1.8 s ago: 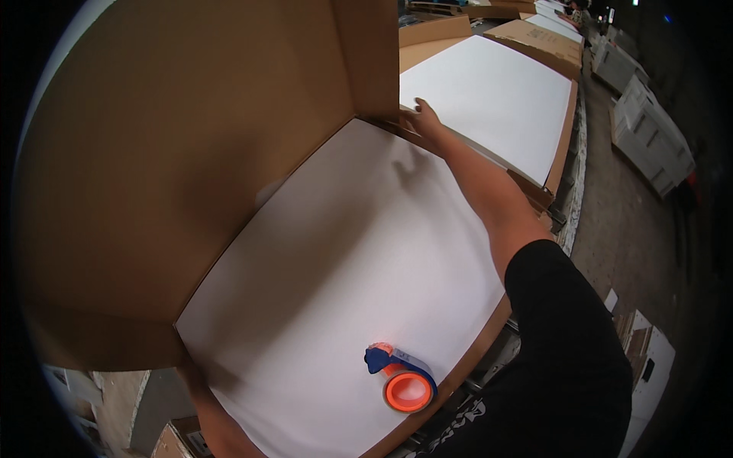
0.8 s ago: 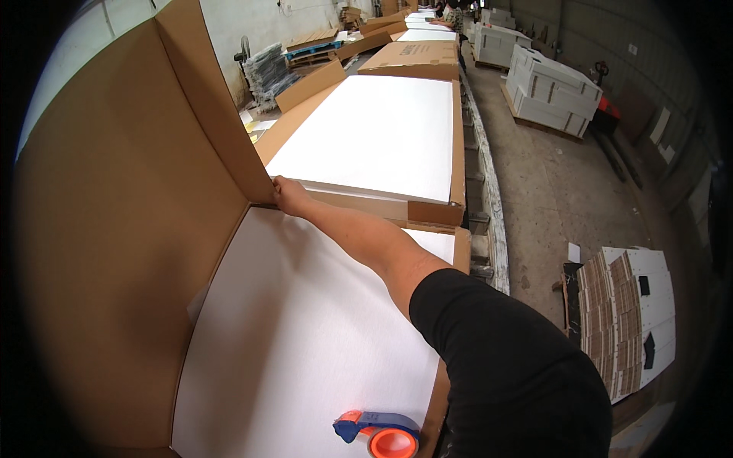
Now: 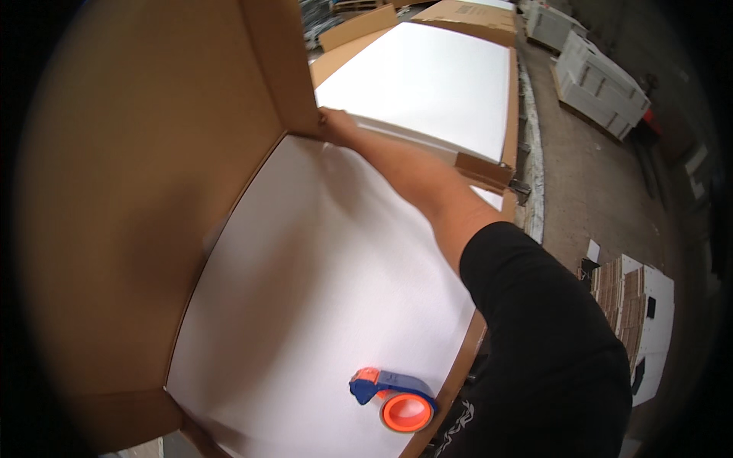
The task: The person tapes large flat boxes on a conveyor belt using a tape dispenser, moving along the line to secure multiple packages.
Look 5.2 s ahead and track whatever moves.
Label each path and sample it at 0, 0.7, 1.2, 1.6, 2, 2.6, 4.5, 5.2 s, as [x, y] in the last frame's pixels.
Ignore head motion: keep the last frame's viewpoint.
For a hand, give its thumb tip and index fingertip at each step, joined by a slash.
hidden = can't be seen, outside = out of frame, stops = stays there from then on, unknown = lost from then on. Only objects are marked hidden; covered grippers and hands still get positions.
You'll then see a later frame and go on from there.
blue and orange tape dispenser: [396, 398] [396, 398] [381, 382] [493, 377] [597, 272] [552, 95] [477, 155] [489, 158]
large flat GARVEE cardboard box: [326, 303] hidden hidden hidden [348, 363] [362, 350] [343, 373] [364, 340]
right hand: [312, 128]/[314, 120] [357, 198]/[357, 188] [392, 364]/[386, 346] [489, 350]/[474, 342] [591, 255]/[576, 252] [541, 107]/[525, 96] [485, 153]/[478, 153] [484, 167]/[473, 162]

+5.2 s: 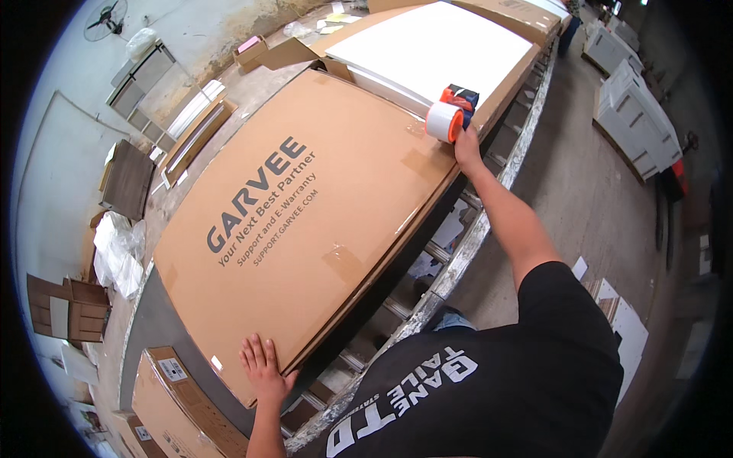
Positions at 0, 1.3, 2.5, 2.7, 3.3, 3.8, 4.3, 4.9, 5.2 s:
blue and orange tape dispenser: [451, 114] [450, 123] [530, 217] [518, 210] [577, 325] [560, 319] [528, 297] [519, 338] [512, 389]
large flat GARVEE cardboard box: [309, 223] [308, 195] [398, 303] [394, 339] [380, 346] [378, 346] [381, 337] [374, 343] [379, 356]
left hand: [295, 375]/[266, 342] [227, 156]/[217, 169] [359, 273]/[339, 254] [477, 384]/[488, 341] [474, 346]/[485, 312] [468, 344]/[477, 310] [471, 345]/[482, 307] [475, 345]/[476, 314] [414, 401]/[393, 380]
right hand: [453, 126]/[447, 121] [454, 128]/[449, 122] [540, 228]/[535, 221] [526, 224]/[524, 217] [581, 334]/[578, 315] [562, 325]/[560, 298] [524, 307]/[522, 286] [514, 345]/[510, 331] [508, 400]/[504, 377]

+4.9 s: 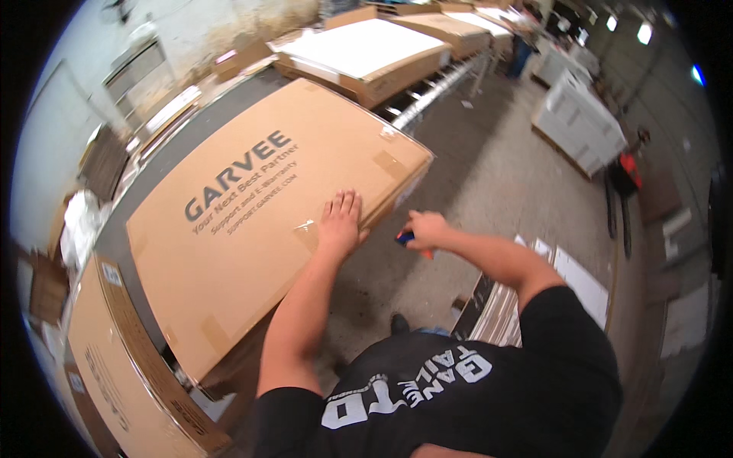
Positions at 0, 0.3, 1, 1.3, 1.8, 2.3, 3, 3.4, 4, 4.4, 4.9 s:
blue and orange tape dispenser: [417, 240] [393, 246] [355, 275] [370, 302] [286, 361] [208, 332] [315, 397] [327, 393] [393, 378] [373, 335] [322, 326]
large flat GARVEE cardboard box: [269, 212] [269, 209] [277, 203] [268, 205] [262, 215] [266, 208] [268, 210] [274, 197] [262, 205] [260, 218] [260, 218]
left hand: [365, 235]/[356, 192] [307, 291]/[281, 247] [315, 283]/[286, 244] [288, 323]/[264, 283] [228, 366]/[201, 336] [238, 363]/[211, 335] [235, 362]/[211, 338] [235, 359]/[208, 333] [265, 356]/[244, 330] [276, 339]/[281, 345] [243, 344]/[287, 360]
right hand: [412, 246]/[406, 235] [389, 253]/[383, 235] [348, 281]/[347, 269] [370, 310]/[369, 302] [288, 365]/[274, 338] [197, 335]/[203, 312] [300, 396]/[302, 383] [328, 387]/[321, 379] [407, 374]/[386, 360] [391, 346]/[374, 306] [352, 335]/[315, 305]

